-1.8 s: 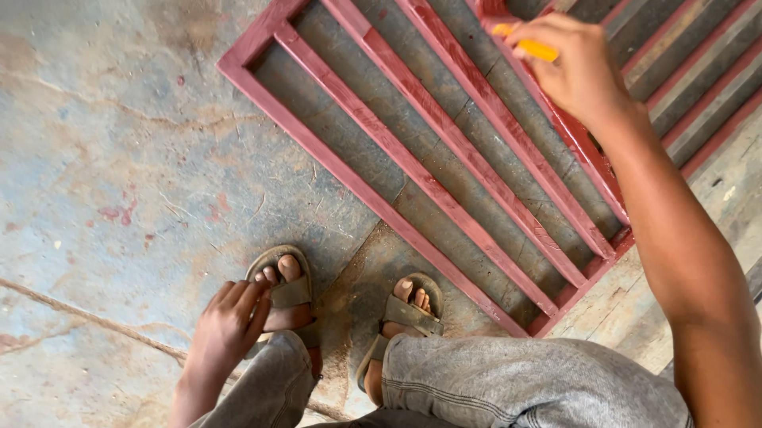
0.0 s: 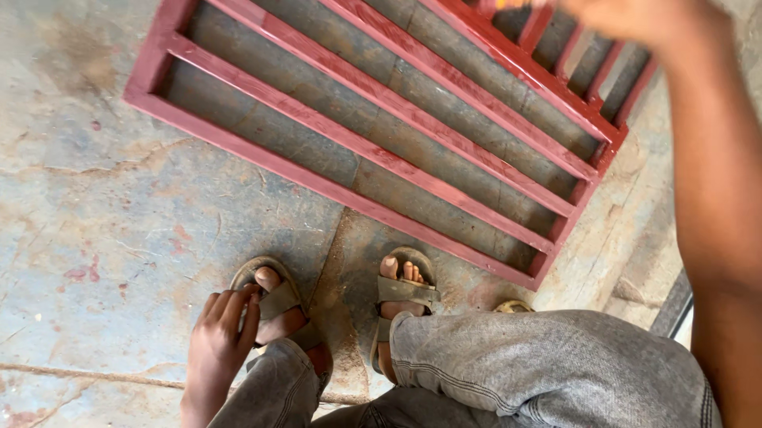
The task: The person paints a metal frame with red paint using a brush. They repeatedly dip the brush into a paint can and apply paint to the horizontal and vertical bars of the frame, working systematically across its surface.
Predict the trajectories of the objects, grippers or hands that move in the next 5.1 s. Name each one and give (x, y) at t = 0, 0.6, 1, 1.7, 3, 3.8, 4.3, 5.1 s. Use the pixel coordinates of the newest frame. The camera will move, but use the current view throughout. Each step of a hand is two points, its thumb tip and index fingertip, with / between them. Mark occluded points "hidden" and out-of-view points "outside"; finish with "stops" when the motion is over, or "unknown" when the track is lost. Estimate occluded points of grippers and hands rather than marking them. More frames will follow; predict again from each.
left hand: (255, 301)/(252, 293) (256, 298)/(257, 289) (281, 302)/(276, 295) (286, 319)/(285, 309) (253, 320)/(250, 310) (245, 328)/(241, 318) stops

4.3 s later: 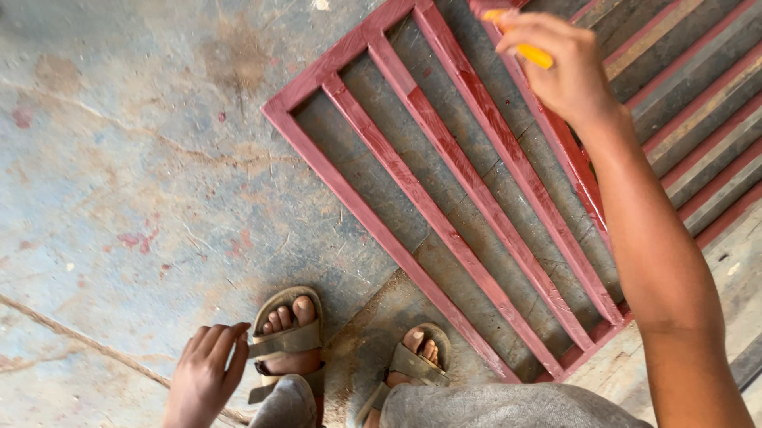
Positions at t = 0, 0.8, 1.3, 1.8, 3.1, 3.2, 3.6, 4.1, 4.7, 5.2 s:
yellow-handled paintbrush: (502, 23) (503, 27) hidden hidden (543, 41) (564, 28) (475, 45) (573, 1) (519, 40) (511, 56)
left hand: (244, 339)/(245, 326) (239, 342)/(241, 330) (237, 342)/(239, 330) (221, 316)/(221, 308) (254, 20)/outside (254, 22)/outside (256, 19)/outside (256, 20)/outside (255, 15)/outside (254, 12)/outside
right hand: (523, 44)/(509, 44) (531, 42)/(511, 42) outside outside (593, 49)/(592, 51) (615, 41)/(614, 42) (475, 90)/(473, 67) (601, 38)/(608, 26) (562, 58)/(561, 60) (558, 66)/(556, 69)

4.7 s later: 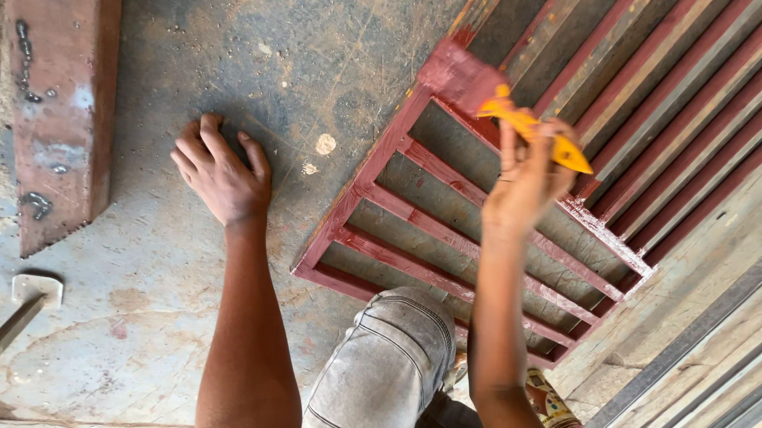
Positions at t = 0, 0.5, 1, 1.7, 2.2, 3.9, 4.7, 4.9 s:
yellow-handled paintbrush: (502, 107) (497, 125) (508, 139) (517, 107) (529, 84) hidden hidden hidden
right hand: (547, 131)/(547, 124) (544, 140)/(543, 134) (545, 152)/(547, 145) (559, 127)/(560, 120) (564, 114)/(566, 107) outside unknown

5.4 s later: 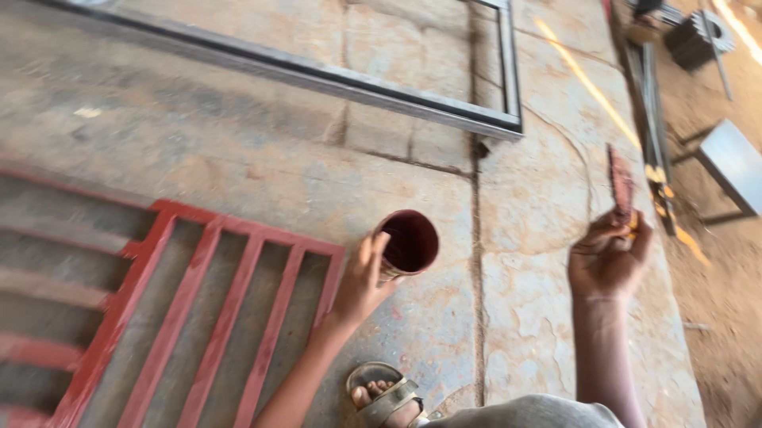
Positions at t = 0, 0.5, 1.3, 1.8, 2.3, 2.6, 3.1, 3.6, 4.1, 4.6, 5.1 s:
yellow-handled paintbrush: (623, 208) hidden hidden hidden hidden (293, 109) outside outside outside outside outside
open can of red paint: (402, 246) (409, 238) outside outside outside stops
left hand: (404, 277)/(386, 236) (407, 252)/(400, 234) outside outside outside outside outside outside outside outside outside
right hand: (650, 215)/(637, 211) (621, 169)/(606, 169) (357, 86)/(349, 92) (332, 103)/(326, 108) (270, 84)/(265, 91) (239, 108)/(240, 114) outside outside outside outside outside

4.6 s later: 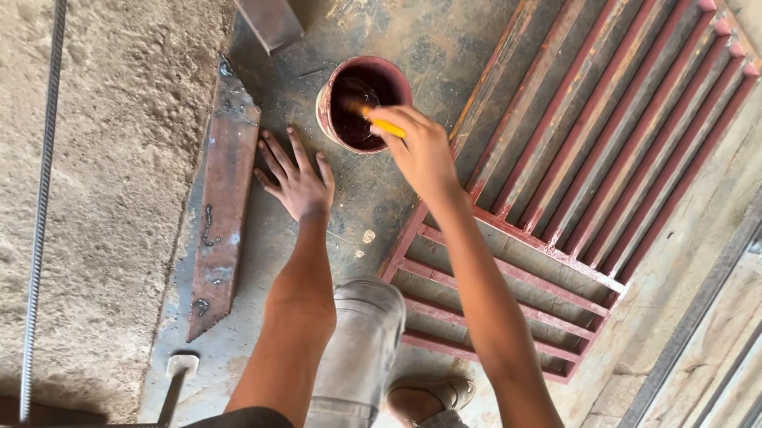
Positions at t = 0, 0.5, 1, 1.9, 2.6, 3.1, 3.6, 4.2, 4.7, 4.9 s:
yellow-handled paintbrush: (368, 114) (371, 124) (365, 110) (372, 124) (403, 119) (420, 143) (429, 157) (413, 157) (402, 151) (402, 153)
right hand: (371, 137)/(366, 119) (374, 124)/(375, 114) (371, 123)/(372, 109) (377, 157)/(370, 139) (430, 118)/(424, 114) (476, 166)/(467, 157) (474, 179)/(467, 168) (464, 181)/(456, 171) (450, 181)/(443, 165) (452, 183)/(445, 169)

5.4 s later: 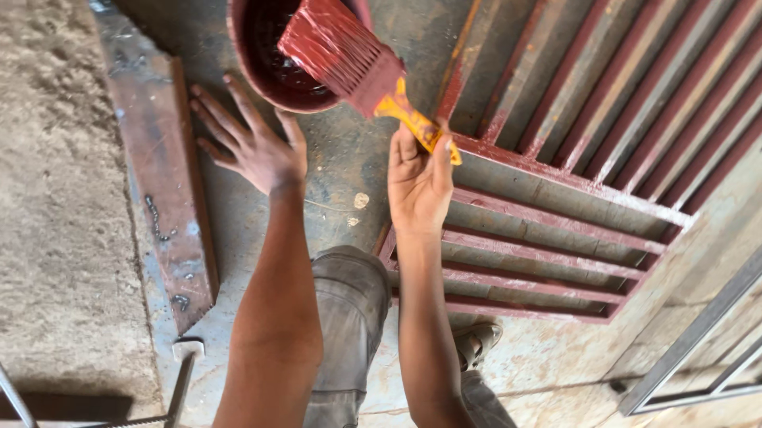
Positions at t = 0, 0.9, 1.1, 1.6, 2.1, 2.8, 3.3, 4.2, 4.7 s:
yellow-handled paintbrush: (388, 101) (509, 120) (511, 117) (531, 108) (460, 156) (457, 192) (445, 196) (509, 176) (513, 164)
left hand: (286, 99)/(228, 77) (278, 95)/(223, 71) (276, 96)/(222, 72) (274, 98)/(218, 75) (273, 99)/(216, 76) (275, 98)/(217, 75) (272, 99)/(215, 76) (272, 101)/(212, 80) (270, 103)/(211, 82)
right hand: (454, 142)/(443, 120) (557, 152)/(543, 139) (559, 145)/(545, 133) (587, 128)/(574, 118) (458, 194)/(458, 181) (458, 236)/(454, 218) (444, 239)/(440, 222) (508, 208)/(510, 190) (507, 209)/(509, 189)

